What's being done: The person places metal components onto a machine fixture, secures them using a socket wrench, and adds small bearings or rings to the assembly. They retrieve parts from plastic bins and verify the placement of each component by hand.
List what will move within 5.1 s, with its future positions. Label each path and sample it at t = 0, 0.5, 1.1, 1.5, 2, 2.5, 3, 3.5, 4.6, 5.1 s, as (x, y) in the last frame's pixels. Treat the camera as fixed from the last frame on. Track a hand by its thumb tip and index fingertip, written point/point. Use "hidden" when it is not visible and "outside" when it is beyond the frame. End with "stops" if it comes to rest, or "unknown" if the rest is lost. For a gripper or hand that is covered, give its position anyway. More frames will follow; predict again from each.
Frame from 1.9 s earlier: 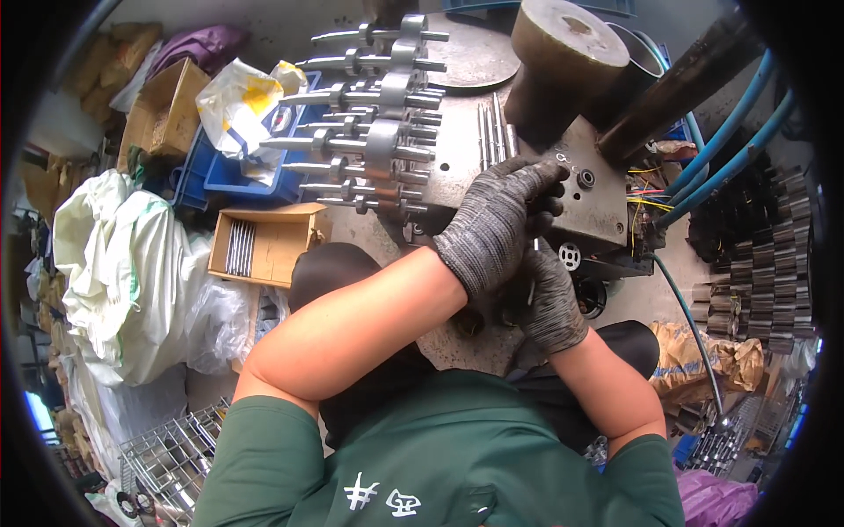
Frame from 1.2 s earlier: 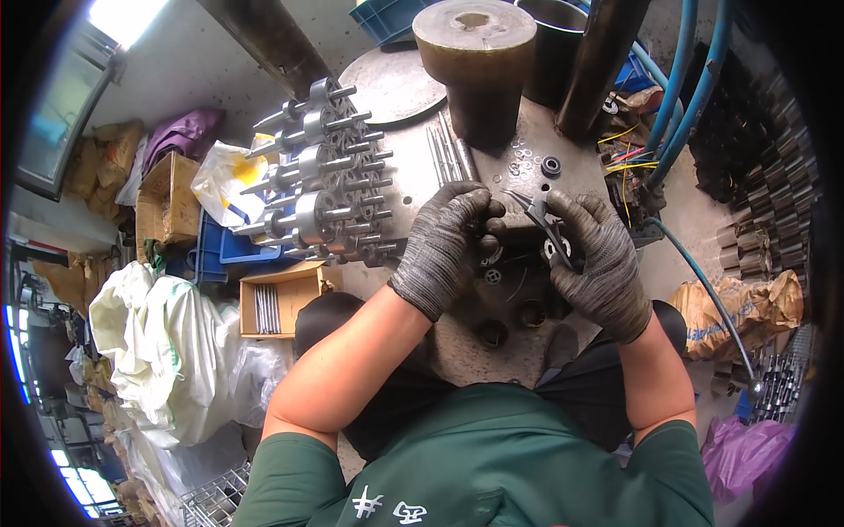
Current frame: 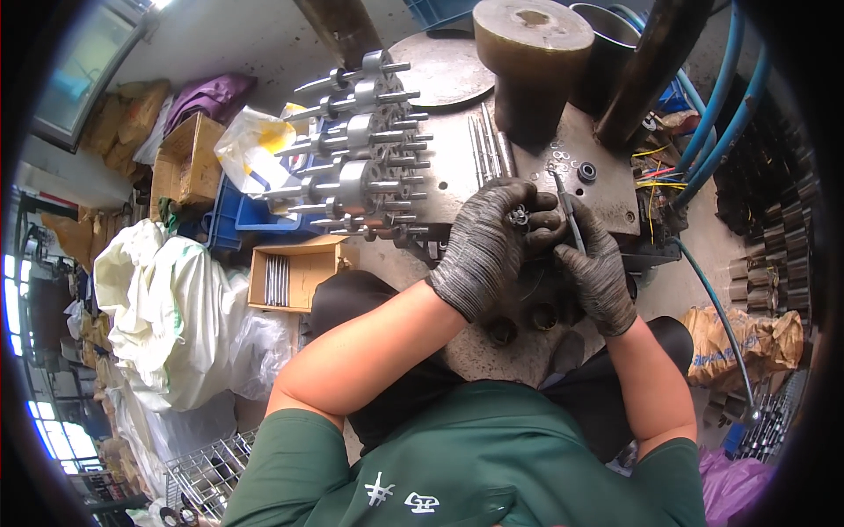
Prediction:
bent-nose snap ring pliers: (568, 211) (450, 248) (455, 243) (443, 247) (519, 258) (601, 200) (582, 212) (613, 207) (594, 215) (589, 209)
handful of small metal retaining rings: (520, 215) (539, 224) (545, 226) (529, 218) (509, 209) hidden hidden hidden hidden hidden
left hand: (520, 191)/(529, 188) (535, 201)/(547, 182) (530, 191)/(542, 181) (538, 182)/(542, 181) (511, 172)/(518, 180) (554, 210)/(552, 210) (562, 229)/(561, 226) (562, 227)/(562, 223) (542, 224)/(553, 214) (562, 237)/(567, 239)
right hand: (559, 253)/(555, 204) (475, 267)/(452, 243) (452, 270)/(447, 232) (454, 265)/(444, 245) (494, 266)/(496, 242) (566, 229)/(577, 198) (576, 241)/(577, 185) (582, 234)/(607, 163) (580, 253)/(593, 171) (574, 243)/(592, 172)

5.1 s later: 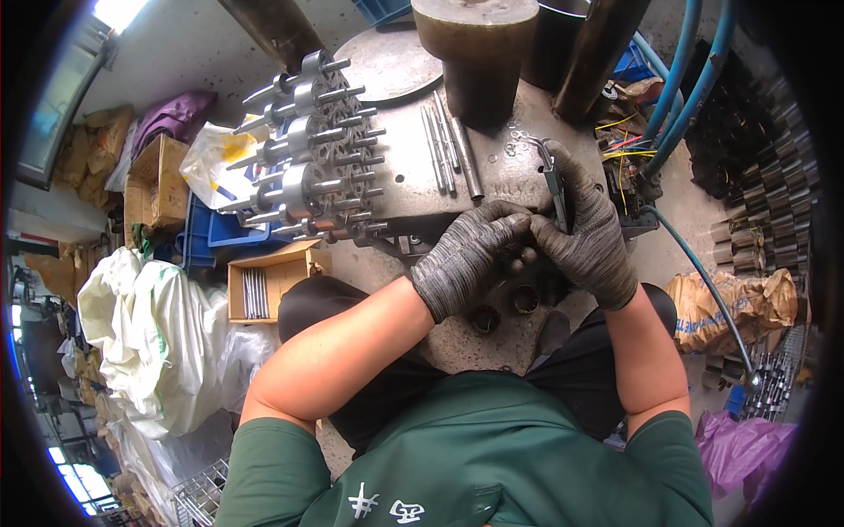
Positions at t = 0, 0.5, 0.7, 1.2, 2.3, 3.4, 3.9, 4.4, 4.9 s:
bent-nose snap ring pliers: (554, 186) (526, 193) (525, 196) (535, 183) (422, 232) (527, 188) (545, 204) (537, 206) (539, 193)
handful of small metal retaining rings: hidden (464, 203) (463, 205) (471, 197) (516, 215) hidden (469, 205) (469, 209) (475, 211)
left hand: (528, 217)/(535, 219) (466, 167)/(471, 171) (466, 170)/(469, 172) (471, 169)/(478, 164) (476, 174)/(523, 161) (485, 156)/(501, 163) (477, 164)/(476, 161) (476, 172)/(476, 172) (481, 171)/(483, 166)
right hand: (542, 222)/(553, 146) (554, 229)/(535, 175) (557, 228)/(534, 178) (533, 224)/(521, 177) (427, 248)/(412, 217) (522, 212)/(506, 200) (559, 248)/(556, 184) (568, 238)/(546, 188) (548, 230)/(539, 176)

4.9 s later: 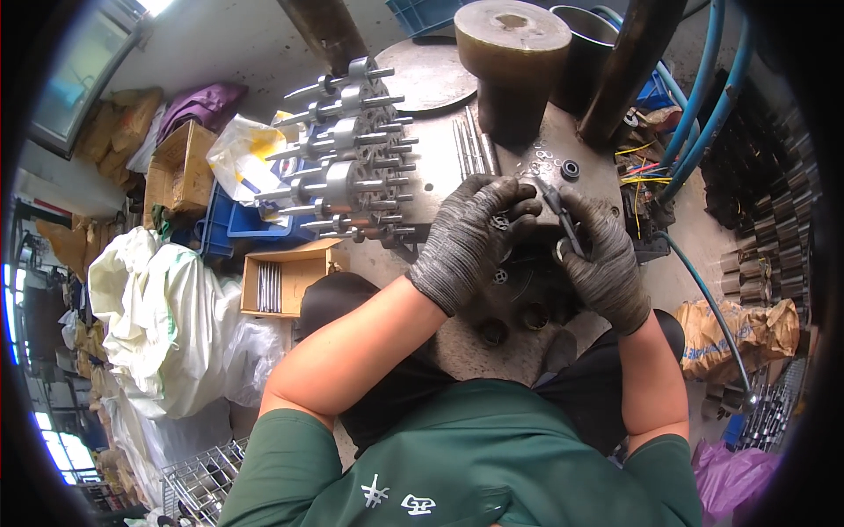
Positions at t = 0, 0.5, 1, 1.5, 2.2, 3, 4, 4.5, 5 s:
bent-nose snap ring pliers: (559, 211) (454, 221) (449, 214) (441, 217) (438, 227) (558, 230) (485, 187) (437, 180) (428, 186)
handful of small metal retaining rings: (500, 223) (546, 274) hidden hidden hidden (479, 218) hidden hidden hidden
left hand: (508, 186)/(510, 182) (481, 200)/(560, 211) (545, 227)/(563, 243) (569, 237)/(587, 244) (561, 224)/(570, 224) (485, 184)/(490, 186) (532, 310)/(537, 300) (532, 315)/(535, 308) (535, 317)/(540, 304)
right hand: (566, 246)/(561, 194) (463, 262)/(462, 223) (447, 262)/(449, 209) (439, 267)/(442, 200) (427, 281)/(435, 207) (583, 264)/(567, 208) (483, 228)/(482, 174) (439, 219)/(431, 160) (419, 231)/(414, 168)

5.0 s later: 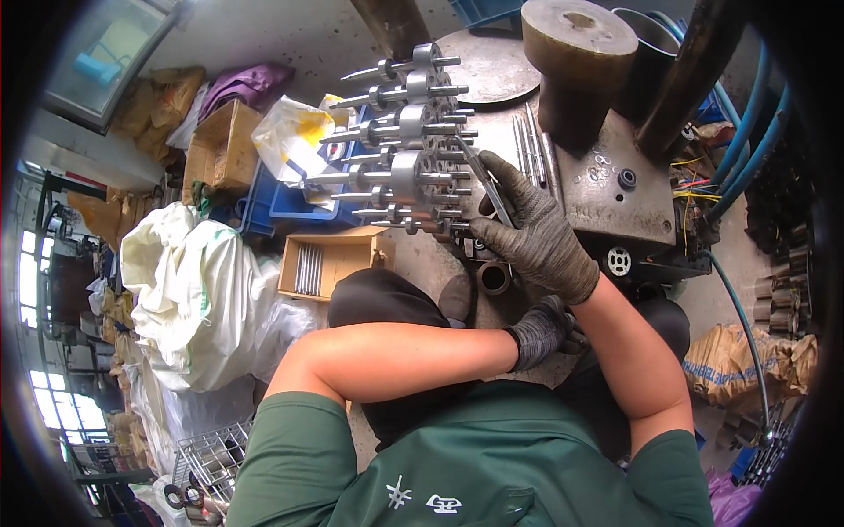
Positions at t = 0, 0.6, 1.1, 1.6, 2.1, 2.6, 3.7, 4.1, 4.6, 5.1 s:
bent-nose snap ring pliers: (487, 183) (607, 169) (629, 217) (618, 239) (612, 239) (608, 234) (505, 219) (502, 201) (491, 199) (555, 220)
handful of small metal retaining rings: hidden hidden hidden (545, 233) (539, 232) (534, 231) (584, 252) (605, 262) (617, 239) (581, 224)
left hand: (576, 324)/(583, 312) (582, 254)/(584, 247) (559, 198)/(565, 194) (559, 191)/(565, 205) (549, 185)/(558, 208) (546, 187)/(552, 203) (566, 214)/(612, 209) (605, 222)/(633, 218) (605, 211)/(627, 204) (569, 173)/(603, 188)
right hand: (475, 229)/(473, 164) (591, 220)/(586, 167) (617, 269)/(629, 205) (632, 274)/(629, 217) (633, 264)/(622, 217) (627, 261)/(617, 214) (511, 253)/(510, 225) (513, 234)/(511, 209) (500, 235)/(497, 215) (530, 250)/(520, 240)

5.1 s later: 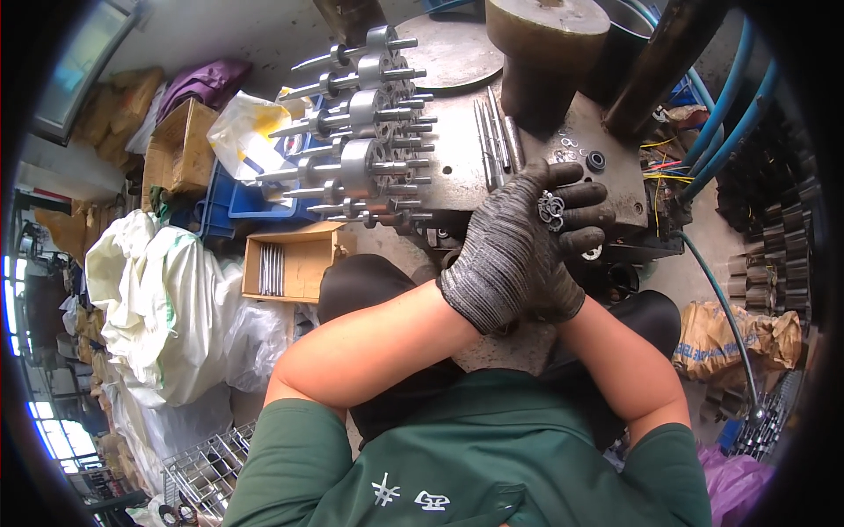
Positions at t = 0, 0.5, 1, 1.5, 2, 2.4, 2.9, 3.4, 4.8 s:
bent-nose snap ring pliers: (522, 206) (607, 237) (595, 212) (622, 188) (639, 182) (626, 172) (578, 210) (569, 198) (449, 200)
handful of small metal retaining rings: (550, 209) (540, 211) (560, 224) (558, 236) (553, 233) (549, 232) (537, 221) (524, 209) (561, 236)
left hand: (536, 157)/(573, 171) (522, 160)/(562, 178) (553, 190)/(575, 200) (572, 205)/(579, 210) (562, 202)/(570, 206) (561, 196)/(566, 200) (519, 170)/(520, 174) (534, 187)/(538, 176) (550, 189)/(588, 207)
right hand: (496, 238)/(486, 228) (581, 238)/(592, 218) (581, 234)/(586, 212) (588, 219)/(596, 204) (595, 218)/(604, 198) (602, 226)/(602, 175) (600, 239)/(590, 194) (557, 242)/(552, 201) (452, 228)/(437, 218)

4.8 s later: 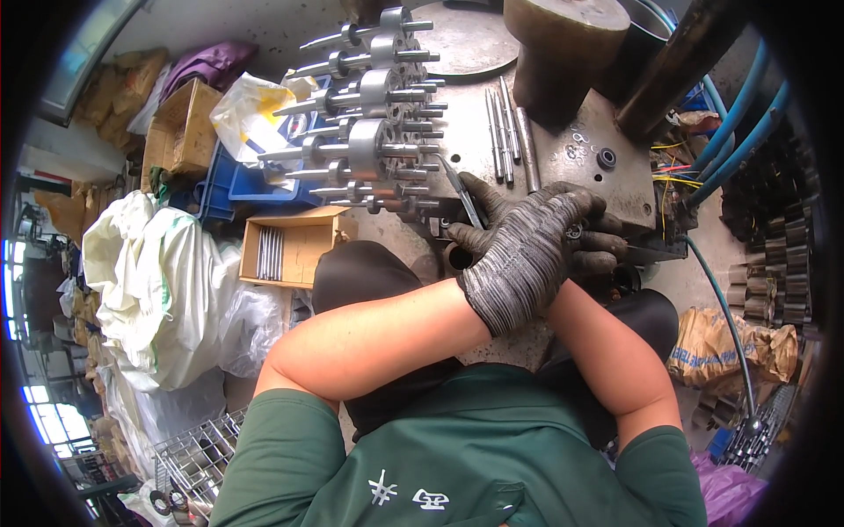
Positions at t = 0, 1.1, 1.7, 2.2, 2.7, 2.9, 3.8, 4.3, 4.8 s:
bent-nose snap ring pliers: (460, 188) (601, 195) (618, 189) (624, 190) (599, 208) (628, 193) (625, 170) (587, 197) (577, 195)
handful of small metal retaining rings: (574, 232) (559, 211) (566, 226) (571, 227) (576, 240) (571, 233) (535, 185) (511, 176) (512, 183)
left hand: (566, 183)/(602, 205) (550, 166)/(579, 179) (557, 181)/(589, 196) (572, 196)/(586, 193) (583, 223)/(594, 210) (580, 213)/(592, 201) (547, 154)/(555, 159) (517, 140)/(533, 148) (524, 150)/(527, 150)
right hand: (462, 217)/(447, 206) (576, 222)/(592, 198) (591, 219)/(601, 202) (597, 219)/(605, 198) (593, 228)/(600, 205) (598, 223)/(606, 198) (649, 188)/(605, 164) (590, 251)/(593, 176) (603, 240)/(589, 180)

